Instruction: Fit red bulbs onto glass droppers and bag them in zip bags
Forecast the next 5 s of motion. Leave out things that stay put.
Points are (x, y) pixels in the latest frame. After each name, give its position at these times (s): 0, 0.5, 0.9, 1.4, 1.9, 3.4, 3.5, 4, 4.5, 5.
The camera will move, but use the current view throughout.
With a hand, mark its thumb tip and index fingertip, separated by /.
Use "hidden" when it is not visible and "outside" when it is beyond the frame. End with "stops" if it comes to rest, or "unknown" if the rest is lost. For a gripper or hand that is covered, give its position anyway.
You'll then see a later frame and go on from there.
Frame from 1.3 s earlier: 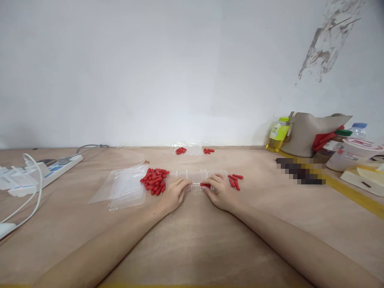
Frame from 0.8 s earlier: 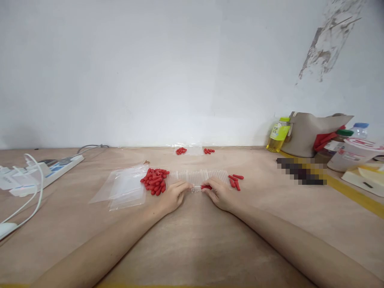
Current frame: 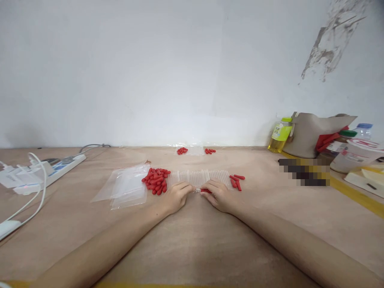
red rubber bulb: (205, 190) (205, 185) (208, 188) (211, 179) (234, 161) (223, 170) stops
red rubber bulb: (239, 177) (239, 177) (239, 177) (239, 177) hidden (238, 175) (238, 174) (229, 165) (211, 175) (206, 183)
clear glass dropper tube: (196, 190) (195, 185) (196, 188) (198, 183) (232, 177) (229, 181) stops
clear glass dropper tube: hidden hidden hidden hidden hidden hidden hidden (179, 177) (189, 176) (194, 182)
left hand: (186, 191)/(196, 192) (191, 188)/(196, 185) (191, 188)/(191, 190) (191, 188)/(193, 185) (191, 191)/(192, 182) (190, 189)/(191, 181) (187, 183)/(186, 176) (180, 175)/(175, 178) (186, 176)/(187, 176) (185, 184)/(192, 182)
right hand: (202, 193)/(201, 192) (204, 187)/(202, 187) (206, 189)/(204, 191) (206, 181)/(205, 177) (230, 160)/(229, 157) (236, 176)/(236, 172) (236, 174)/(236, 170) (226, 164)/(228, 163) (211, 178)/(207, 177) (207, 185)/(200, 184)

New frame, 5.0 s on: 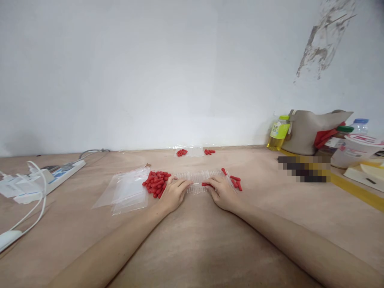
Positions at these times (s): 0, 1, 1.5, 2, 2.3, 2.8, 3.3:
red rubber bulb: (206, 184) (207, 189) (207, 192) (207, 192) (206, 193) (227, 162) (233, 152)
clear glass dropper tube: (194, 183) (197, 190) (198, 192) (197, 192) (197, 193) (210, 166) (231, 171)
left hand: (186, 186)/(193, 184) (187, 193)/(198, 189) (188, 193)/(198, 192) (190, 193)/(199, 192) (192, 193)/(200, 192) (184, 181)/(186, 176) (184, 183)/(184, 182)
right hand: (208, 186)/(201, 185) (207, 191)/(203, 191) (206, 194)/(203, 193) (205, 195)/(203, 194) (203, 194)/(201, 193) (219, 163)/(222, 163) (229, 155)/(228, 155)

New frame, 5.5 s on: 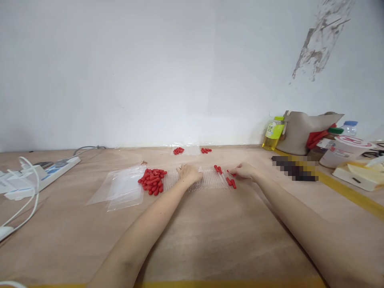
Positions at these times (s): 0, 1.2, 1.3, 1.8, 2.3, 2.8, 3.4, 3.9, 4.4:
red rubber bulb: (233, 174) (201, 185) (201, 185) (201, 188) (201, 190) stops
clear glass dropper tube: (199, 175) (190, 185) (190, 185) (191, 189) (192, 189) stops
left hand: (202, 172)/(196, 175) (186, 187)/(189, 186) (186, 187)/(189, 186) (183, 189)/(191, 190) (184, 190)/(192, 190) (184, 190)/(192, 191) (190, 191)/(193, 191) stops
right hand: (228, 171)/(236, 174) (201, 187)/(196, 185) (201, 187)/(196, 185) (200, 190)/(195, 189) (199, 191)/(195, 191) (199, 193)/(200, 195) stops

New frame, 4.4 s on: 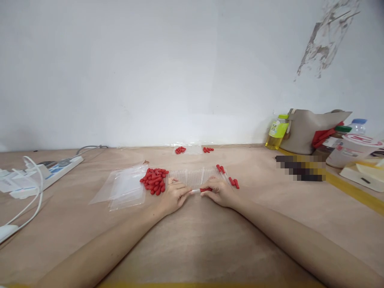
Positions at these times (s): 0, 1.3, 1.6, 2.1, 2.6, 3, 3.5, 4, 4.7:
red rubber bulb: (205, 190) (221, 164) stops
red rubber bulb: (236, 184) (236, 184) (236, 184) (237, 183) (233, 165) (203, 178) (199, 188) (199, 191) (201, 192)
clear glass dropper tube: (194, 191) (226, 176) stops
clear glass dropper tube: hidden hidden hidden (202, 173) (196, 172) (189, 186) (189, 188) (190, 191) (192, 192)
left hand: (191, 192)/(193, 193) (188, 189)/(190, 185) (192, 179)/(190, 180) (205, 171)/(199, 173) (196, 171)/(195, 173) (183, 188)/(187, 187) (184, 190)/(188, 188) (184, 191)/(189, 192) (189, 192)/(192, 193)
right hand: (202, 194)/(200, 193) (221, 165)/(223, 161) (232, 175)/(237, 176) (231, 179)/(239, 182) (233, 162)/(232, 163) (203, 180)/(201, 178) (199, 190)/(196, 188) (199, 192)/(197, 193) (198, 194)/(195, 193)

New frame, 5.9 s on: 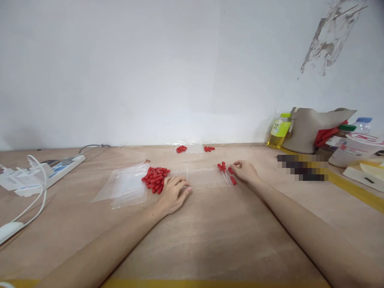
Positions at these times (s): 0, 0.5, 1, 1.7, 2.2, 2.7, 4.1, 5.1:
red rubber bulb: (233, 181) (234, 179) (233, 169) (239, 169) (240, 169) (240, 166) (202, 188) (204, 191)
clear glass dropper tube: hidden hidden hidden hidden (188, 176) hidden (193, 188) (194, 191)
left hand: (190, 188)/(191, 188) (190, 189)/(191, 191) (190, 189)/(190, 191) (182, 178)/(182, 176) (190, 169)/(183, 170) unknown
right hand: (231, 166)/(233, 166) (236, 185)/(232, 180) (232, 170)/(235, 172) (233, 165)/(235, 164) (234, 164)/(238, 165) (235, 159)/(239, 162) (202, 191)/(196, 189) (200, 193)/(197, 193)

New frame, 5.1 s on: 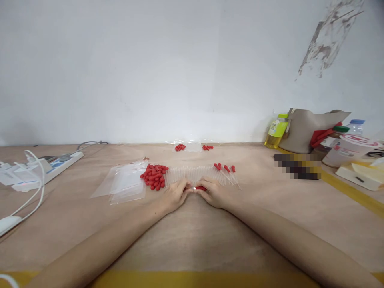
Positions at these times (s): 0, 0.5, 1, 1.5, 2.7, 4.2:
red rubber bulb: (201, 188) (211, 164) (236, 159) (231, 166) stops
clear glass dropper tube: (191, 188) (198, 174) (238, 176) (237, 179) stops
left hand: (191, 189)/(191, 188) (190, 188)/(190, 178) (185, 185)/(186, 181) (184, 185)/(186, 183) (169, 168)/(168, 168) (187, 183)/(191, 180)
right hand: (198, 190)/(195, 190) (206, 167)/(207, 161) (231, 163)/(233, 161) (232, 166)/(235, 164) (229, 164)/(235, 170) (202, 184)/(198, 185)

